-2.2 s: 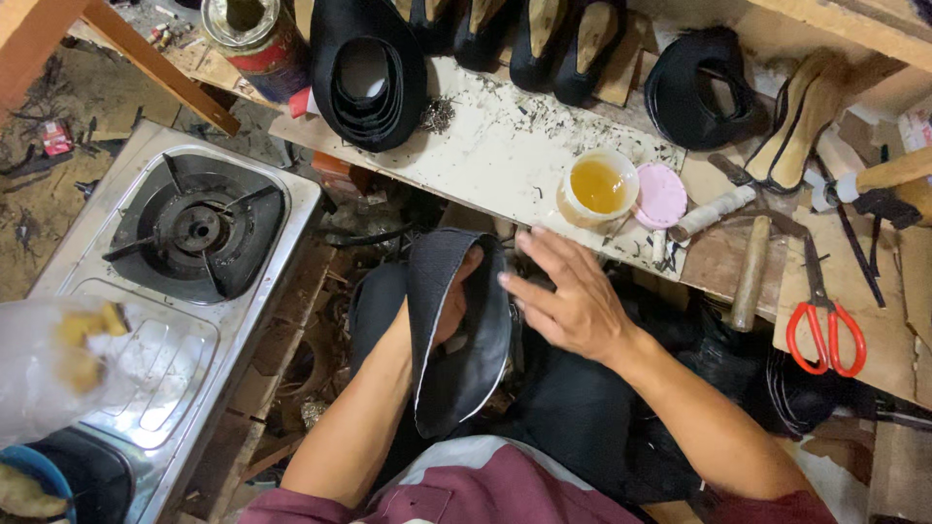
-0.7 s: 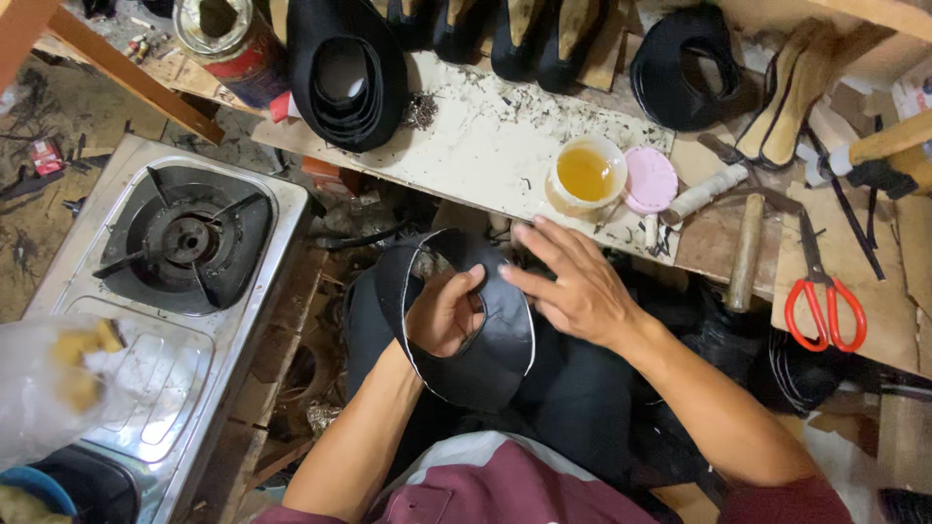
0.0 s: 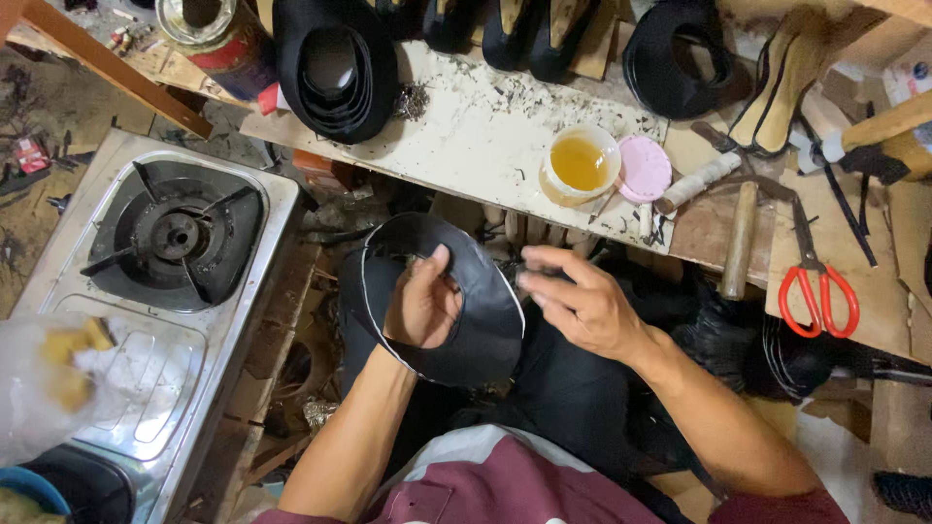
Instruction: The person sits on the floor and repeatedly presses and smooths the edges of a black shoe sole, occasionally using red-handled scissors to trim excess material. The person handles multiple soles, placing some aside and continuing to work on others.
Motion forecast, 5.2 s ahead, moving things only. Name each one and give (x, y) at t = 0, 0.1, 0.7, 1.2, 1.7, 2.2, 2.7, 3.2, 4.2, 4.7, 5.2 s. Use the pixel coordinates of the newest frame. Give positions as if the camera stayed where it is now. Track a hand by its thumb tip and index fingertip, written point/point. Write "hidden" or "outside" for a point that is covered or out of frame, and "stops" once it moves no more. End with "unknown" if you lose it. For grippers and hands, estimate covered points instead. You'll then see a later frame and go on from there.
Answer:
black shoe upper: (463, 309) (467, 310) (433, 317) (456, 322) (441, 305) (440, 345) (464, 367) (429, 349) (406, 363) (418, 356) (410, 322)
left hand: (445, 245)/(447, 259) (445, 255)/(458, 258) (461, 291)/(473, 309) (493, 307)/(507, 318) (466, 274)/(481, 291) (456, 277)/(474, 266) (483, 345)/(496, 333) (465, 294)/(476, 283) (464, 328)/(464, 327) (465, 299)/(474, 295) (453, 286)/(469, 294)
right hand: (538, 308)/(519, 274) (522, 314)/(514, 261) (572, 196)/(587, 184) (539, 294)/(509, 281) (547, 307)/(522, 299) (529, 311)/(527, 250) (546, 284)/(554, 230) (530, 310)/(535, 259) (505, 327)/(516, 304) (500, 313)/(509, 279) (564, 195)/(583, 168)

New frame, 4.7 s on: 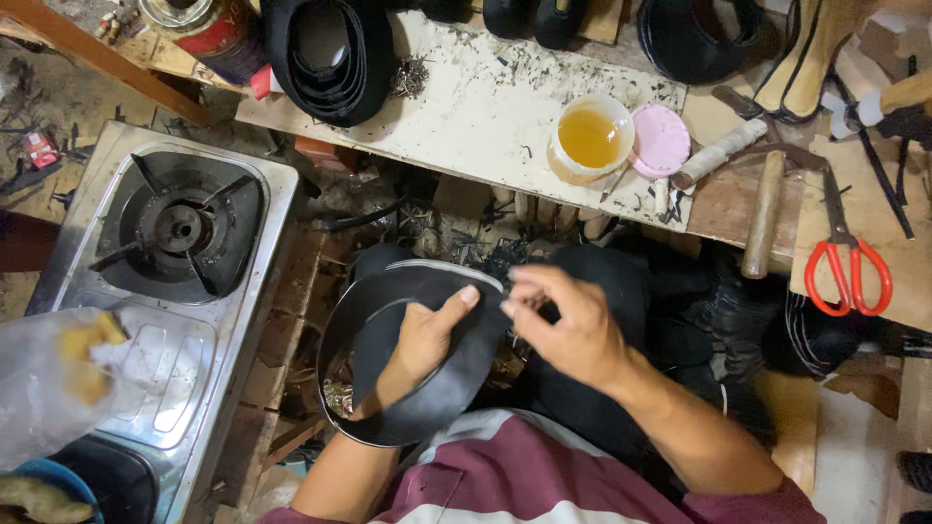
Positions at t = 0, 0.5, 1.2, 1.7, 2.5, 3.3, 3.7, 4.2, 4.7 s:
black shoe upper: (425, 352) (417, 318) (435, 313) (433, 303) (471, 310) (467, 304) (497, 288) (517, 307) (515, 309)
red-handled scissors: (843, 246) (843, 246) (843, 246) (843, 246) (843, 246) (868, 244) (870, 262) (635, 345) (621, 343)
left hand: (472, 292)/(482, 287) (460, 280)/(477, 286) (478, 275)/(495, 286) (472, 256)/(491, 267) (475, 288)/(487, 275) (479, 242)/(490, 263) (503, 268)/(496, 228) (517, 297)/(537, 289) (519, 302)/(542, 289)
right hand: (509, 308)/(517, 272) (576, 178)/(596, 148) (563, 293)/(532, 280) (549, 308)/(524, 299) (675, 243)/(683, 216) (834, 259)/(897, 232) (852, 285)/(908, 238) (613, 382)/(635, 304) (584, 389)/(622, 287)

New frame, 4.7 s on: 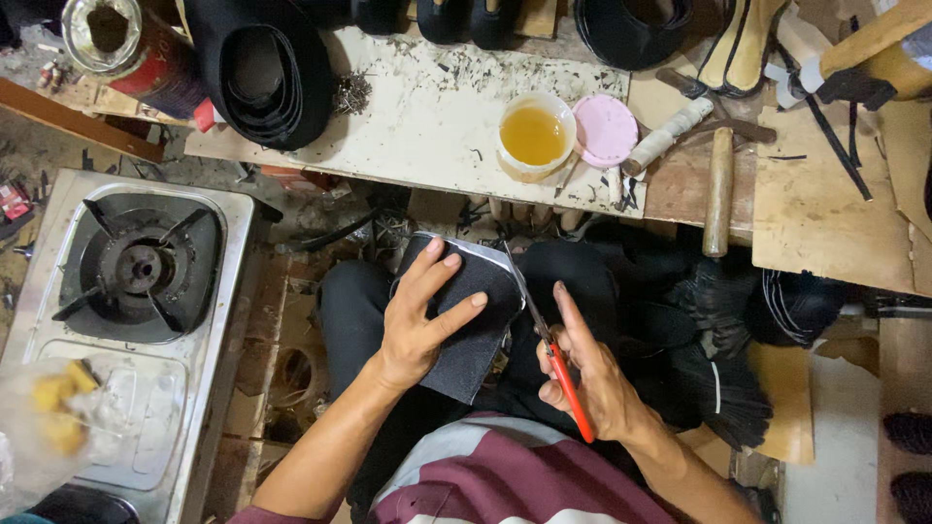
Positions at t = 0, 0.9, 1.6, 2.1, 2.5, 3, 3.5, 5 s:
black shoe upper: (459, 320) (446, 331) (450, 344) (451, 348) (394, 312) (414, 334) (403, 325) (420, 296)
red-handled scissors: (552, 346) (571, 366) (570, 368) (563, 357) (756, 210) (761, 190) stops
left hand: (465, 313)/(482, 299) (450, 332)/(482, 326) (452, 346)/(489, 346) (453, 350)/(483, 344) (367, 264)/(377, 315) (422, 289)/(440, 295) (415, 278)/(435, 285) (454, 283)/(460, 297)
right hand: (533, 393)/(565, 286) (577, 408)/(562, 310) (578, 408)/(557, 311) (571, 389)/(560, 301) (744, 221)/(812, 171) (624, 194)/(644, 164) (524, 172)/(536, 136) (489, 256)/(484, 214)

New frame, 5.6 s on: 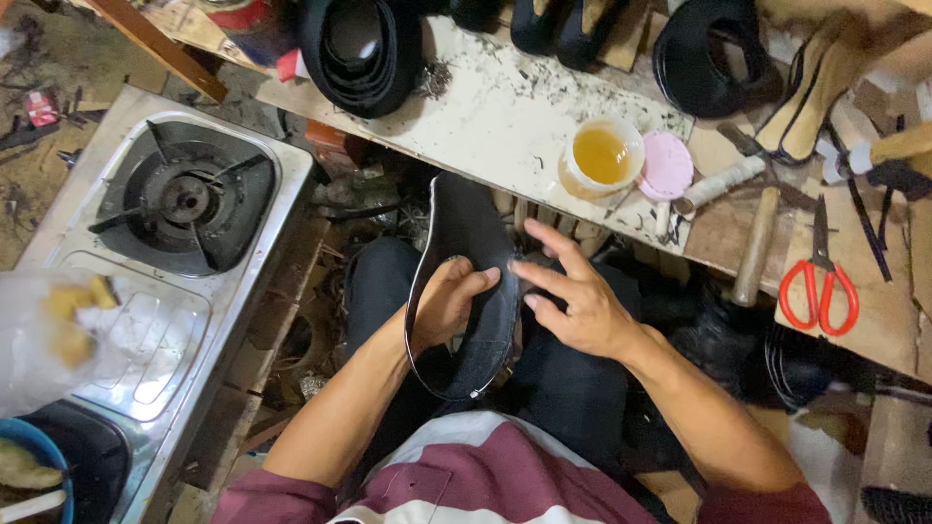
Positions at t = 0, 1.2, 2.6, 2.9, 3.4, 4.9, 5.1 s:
black shoe upper: (466, 288) (441, 299) outside outside outside (659, 498) (661, 465)
left hand: (494, 274)/(495, 299) (499, 282)/(473, 312) (392, 265)/(388, 243) (397, 273)/(393, 256) (387, 283)/(371, 274) (565, 441)/(583, 444) (546, 410)/(567, 394)
right hand: (533, 301)/(514, 268) (529, 316)/(533, 269) outside outside outside (634, 472)/(677, 451) (643, 468)/(697, 449)

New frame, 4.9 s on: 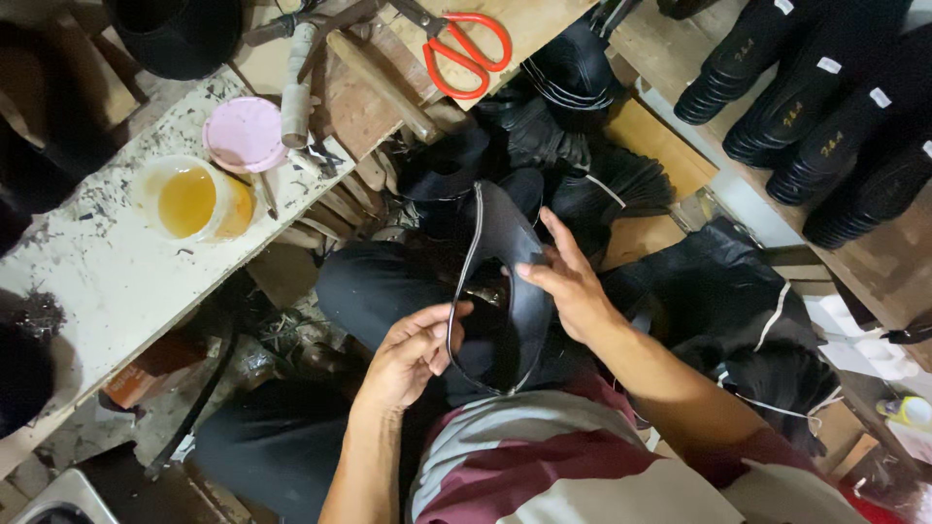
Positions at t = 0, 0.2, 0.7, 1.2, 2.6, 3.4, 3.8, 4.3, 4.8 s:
black shoe upper: (502, 288) (496, 254) (465, 136) (416, 107) (350, 129) stops
black shoe upper: hidden hidden hidden hidden outside (264, 374) (299, 352) (273, 414) (269, 426)
left hand: (443, 329)/(466, 307) (410, 329)/(418, 293) (236, 398)/(222, 385) (236, 377)/(227, 370) (64, 341)/outside (280, 316)/(269, 310) (321, 334)/(311, 318) (300, 327)/(285, 320) (305, 319)/(304, 315)
right hand: (526, 270)/(542, 211) (538, 255)/(554, 189) (509, 158)/(521, 115) (456, 114)/(485, 91) (456, 168)/(475, 133) (327, 258)/(305, 228) (286, 256)/(258, 226) (312, 253)/(275, 215) (314, 285)/(283, 250)

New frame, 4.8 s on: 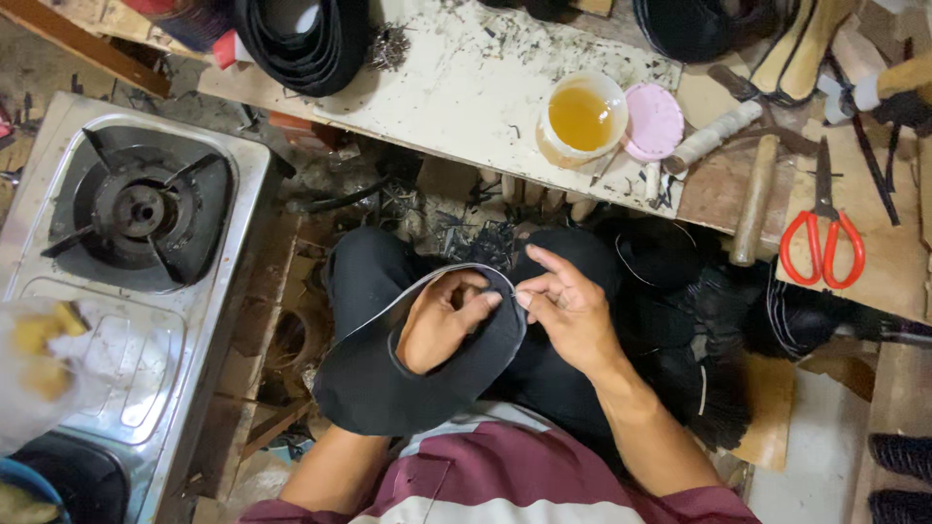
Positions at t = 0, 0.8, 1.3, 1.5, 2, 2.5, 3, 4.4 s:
black shoe upper: (422, 357) (419, 331) (436, 317) (406, 309) (422, 260) (430, 268) (433, 283) (464, 311)
left hand: (490, 305)/(487, 298) (488, 318)/(484, 302) (448, 307)/(456, 274) (445, 300)/(454, 266) (462, 280)/(481, 242) (471, 283)/(491, 246) (474, 286)/(498, 265) (478, 279)/(488, 239)
right hand: (523, 298)/(529, 254) (516, 305)/(513, 269) (550, 162)/(579, 114) (560, 167)/(584, 124) (539, 299)/(498, 276) (552, 282)/(510, 263) (555, 287)/(506, 275) (526, 303)/(492, 276)

